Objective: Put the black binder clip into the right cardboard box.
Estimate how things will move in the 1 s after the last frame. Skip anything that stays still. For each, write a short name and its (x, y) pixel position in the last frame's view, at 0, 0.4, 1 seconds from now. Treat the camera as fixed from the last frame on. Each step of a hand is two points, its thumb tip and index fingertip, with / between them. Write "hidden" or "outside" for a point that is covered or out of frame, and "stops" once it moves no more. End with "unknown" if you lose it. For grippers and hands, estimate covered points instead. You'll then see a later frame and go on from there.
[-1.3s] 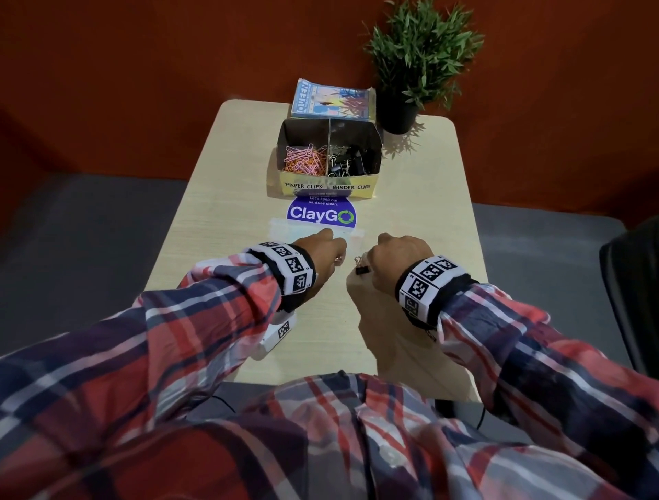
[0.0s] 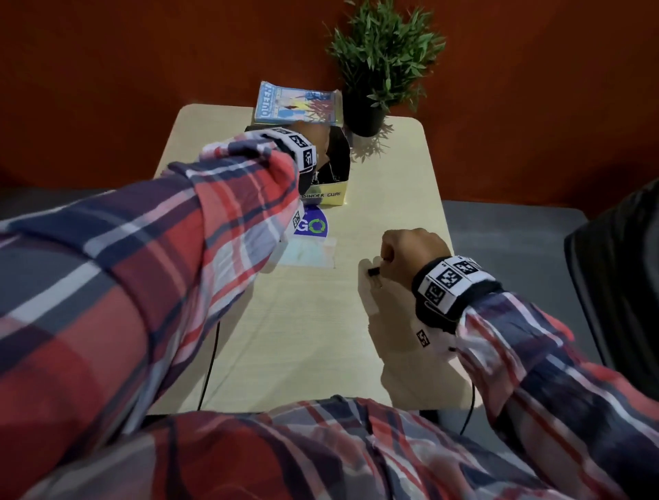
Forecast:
left hand: (326, 154)/(323, 145) (324, 163)/(319, 148) (233, 324)/(237, 312)
right hand: (383, 261)/(384, 260) (371, 270)/(373, 271) (373, 272)/(369, 267)

